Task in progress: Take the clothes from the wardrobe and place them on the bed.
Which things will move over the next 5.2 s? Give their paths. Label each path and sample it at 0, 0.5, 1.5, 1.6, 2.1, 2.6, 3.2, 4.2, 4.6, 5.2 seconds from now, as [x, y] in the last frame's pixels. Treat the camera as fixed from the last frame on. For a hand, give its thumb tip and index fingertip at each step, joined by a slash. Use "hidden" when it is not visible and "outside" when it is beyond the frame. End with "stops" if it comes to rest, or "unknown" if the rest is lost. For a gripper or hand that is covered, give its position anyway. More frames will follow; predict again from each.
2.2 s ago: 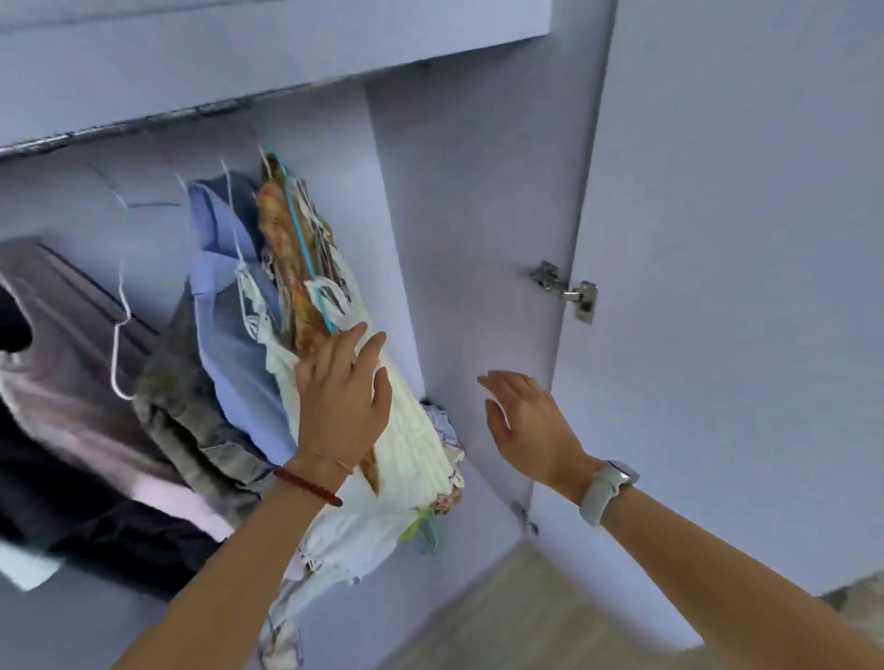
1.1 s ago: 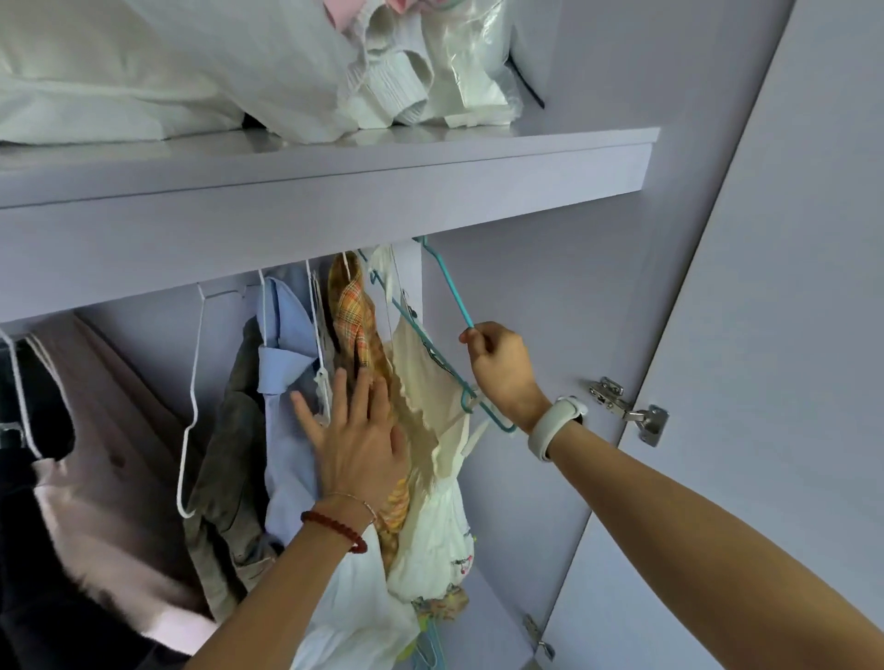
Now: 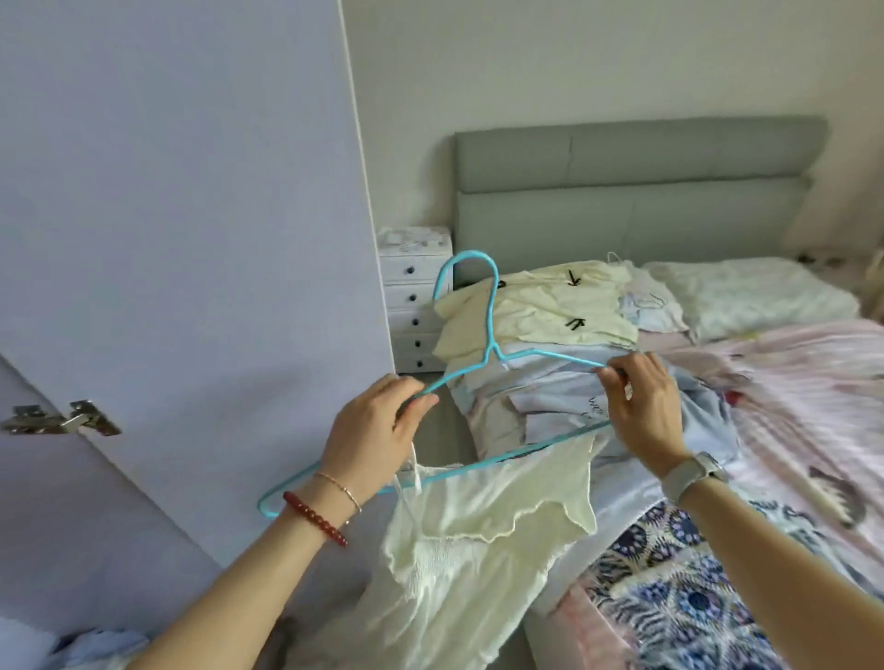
cream dress on teal hanger: [463, 573] [593, 460] [489, 216] [513, 200] [562, 269] [542, 298] stops
left hand: [431, 393]/[421, 404] [546, 240]/[532, 249] [495, 137]/[483, 118] [510, 144]/[498, 126] [560, 278]/[554, 270] [547, 316]/[543, 308] [528, 296]/[522, 280] [276, 660]/[251, 655] outside outside
right hand: [602, 357]/[605, 375] [712, 298]/[735, 326] [589, 120]/[580, 130] [614, 132]/[606, 139] [631, 266]/[625, 272] [595, 310]/[602, 307] [573, 299]/[575, 296] [334, 571]/[320, 572] [2, 605]/outside outside

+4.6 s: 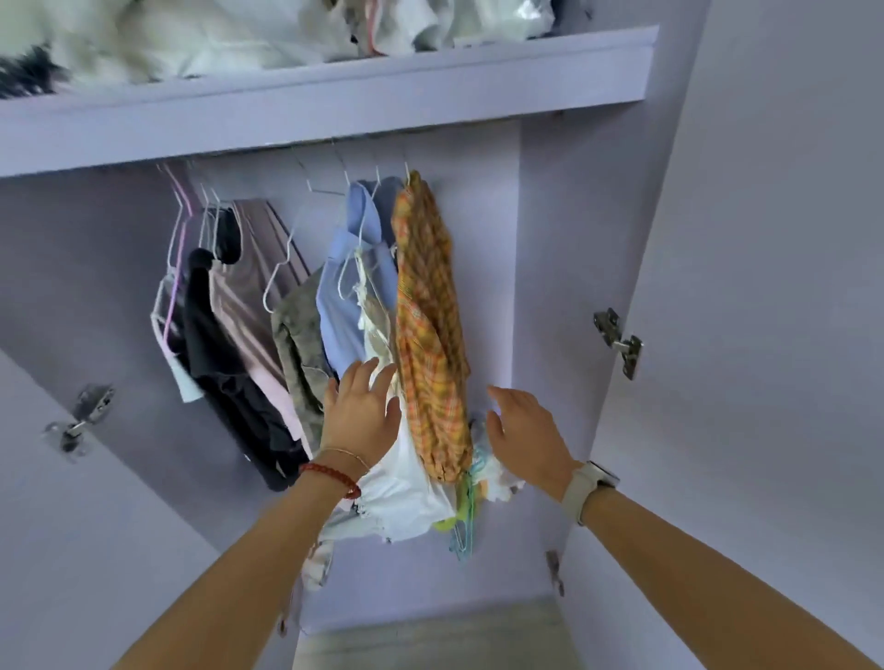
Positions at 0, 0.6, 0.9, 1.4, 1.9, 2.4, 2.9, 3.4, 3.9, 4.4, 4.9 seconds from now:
orange plaid shirt on hanger: [431, 332] [421, 327] [432, 330] [440, 314] [521, 543] outside outside hidden hidden outside outside
left hand: [391, 405]/[388, 378] [353, 266]/[346, 244] [355, 272]/[356, 258] [375, 269]/[376, 246] [552, 422]/[569, 431] unknown
right hand: [490, 403]/[488, 384] [407, 244]/[409, 255] [409, 247]/[419, 249] [454, 245]/[450, 265] [632, 592]/[645, 611] unknown

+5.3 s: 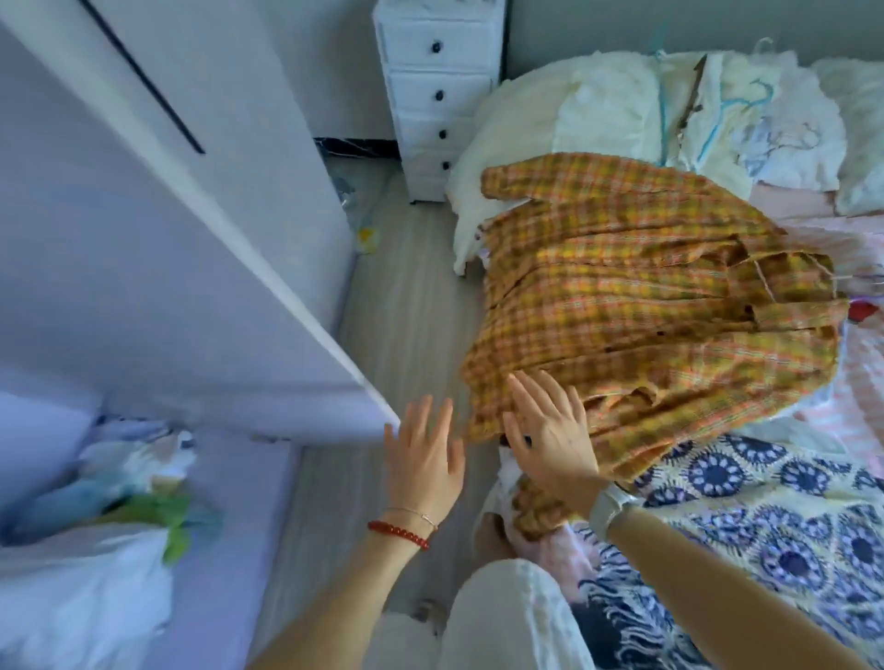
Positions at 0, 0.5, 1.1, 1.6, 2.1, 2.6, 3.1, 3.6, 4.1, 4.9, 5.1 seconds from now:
white smocked dress on wire hanger: outside outside outside outside outside outside [238, 631] [589, 507] [554, 224] outside [666, 33]
left hand: [457, 446]/[448, 422] outside outside outside outside outside outside/[45, 383] outside/[556, 74] outside outside outside
right hand: [506, 411]/[506, 382] outside outside outside outside outside [506, 328]/[508, 322] outside outside outside outside/[838, 2]

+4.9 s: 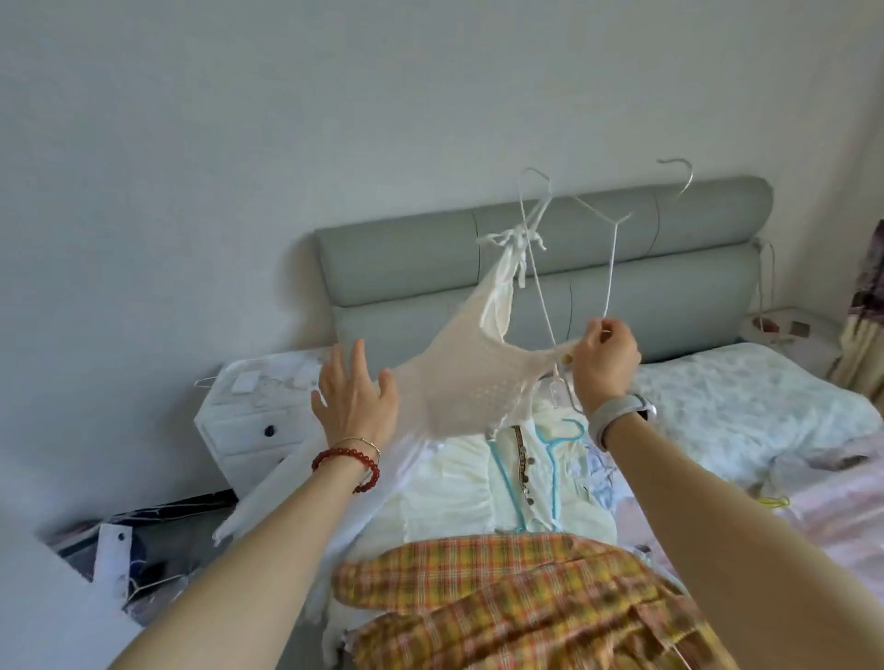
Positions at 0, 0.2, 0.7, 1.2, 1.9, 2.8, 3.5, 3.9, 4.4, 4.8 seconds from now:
white smocked dress on wire hanger: [435, 401] [473, 449] [470, 467] [471, 484] stops
left hand: [378, 367]/[353, 337] [446, 438]/[430, 414] [475, 508]/[467, 481] [469, 504]/[464, 477] outside unknown
right hand: [601, 319]/[588, 329] [608, 413]/[599, 420] [544, 485]/[542, 499] [538, 502]/[549, 477] outside unknown

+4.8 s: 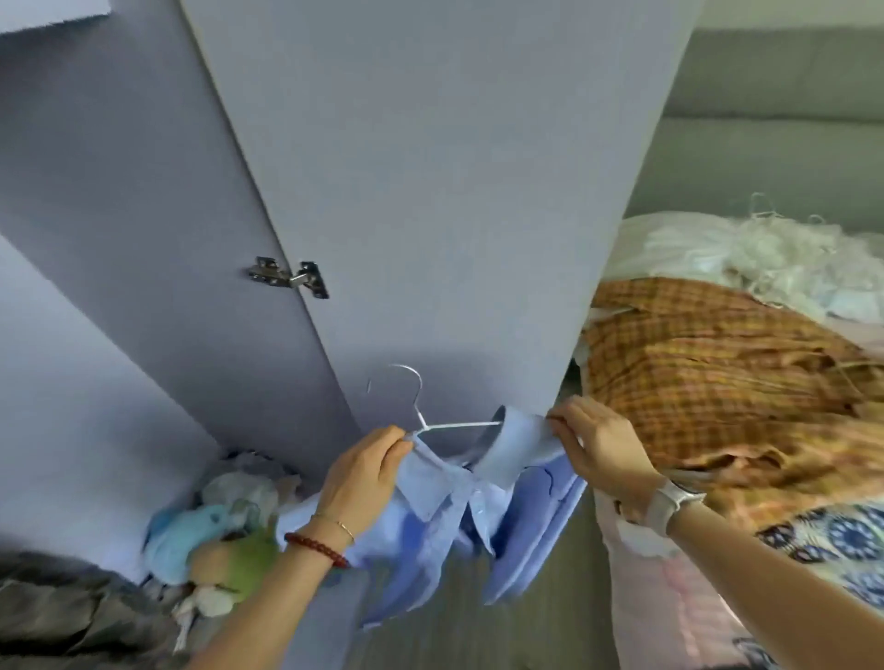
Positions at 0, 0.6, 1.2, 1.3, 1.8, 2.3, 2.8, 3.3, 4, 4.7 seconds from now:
light blue collared shirt on hanger: [449, 518] [756, 490] [758, 319] [766, 276] [792, 331] [751, 387] [744, 367] stops
camouflage trousers on hanger: [76, 608] [76, 608] [76, 608] [76, 608] [76, 608] [76, 608] [76, 608] [76, 608] [76, 608] outside
left hand: [408, 440]/[406, 442] [806, 312]/[793, 323] [832, 138]/[813, 120] [840, 146]/[823, 120] [829, 329]/[824, 307] [790, 415]/[788, 399] [761, 373]/[755, 355] [645, 436]/[627, 438] [187, 640]/[151, 624] outside
right hand: [551, 414]/[547, 419] outside outside outside outside outside [852, 394]/[867, 384] [700, 416]/[681, 410] [327, 524]/[314, 508] outside

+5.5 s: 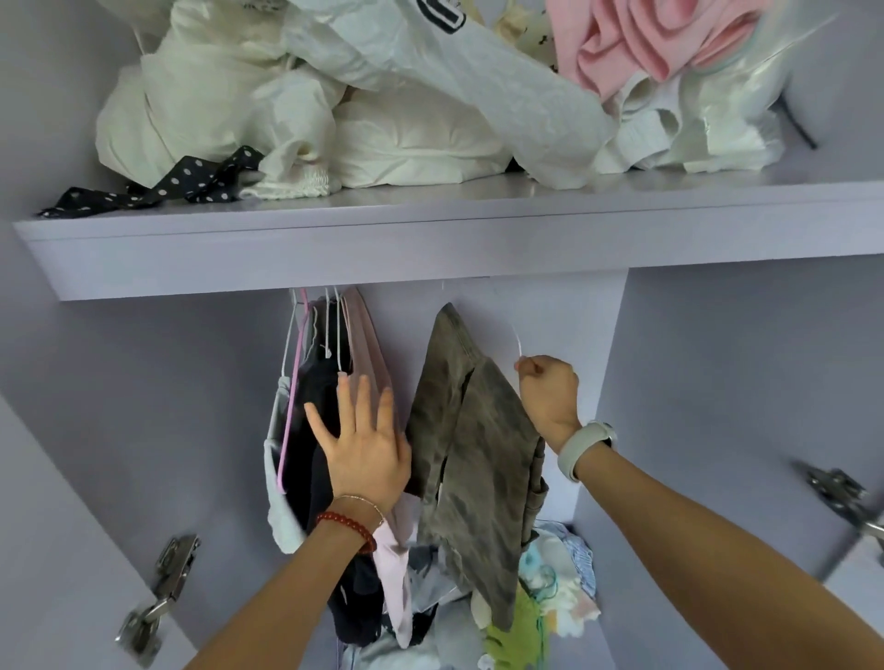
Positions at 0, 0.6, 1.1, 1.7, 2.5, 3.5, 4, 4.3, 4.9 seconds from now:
camouflage trousers on hanger: [477, 463] outside outside hidden hidden hidden hidden hidden hidden
left hand: [394, 439]/[381, 400] [626, 482]/[616, 428] outside unknown
right hand: [531, 363]/[522, 382] [733, 615]/[727, 640] unknown

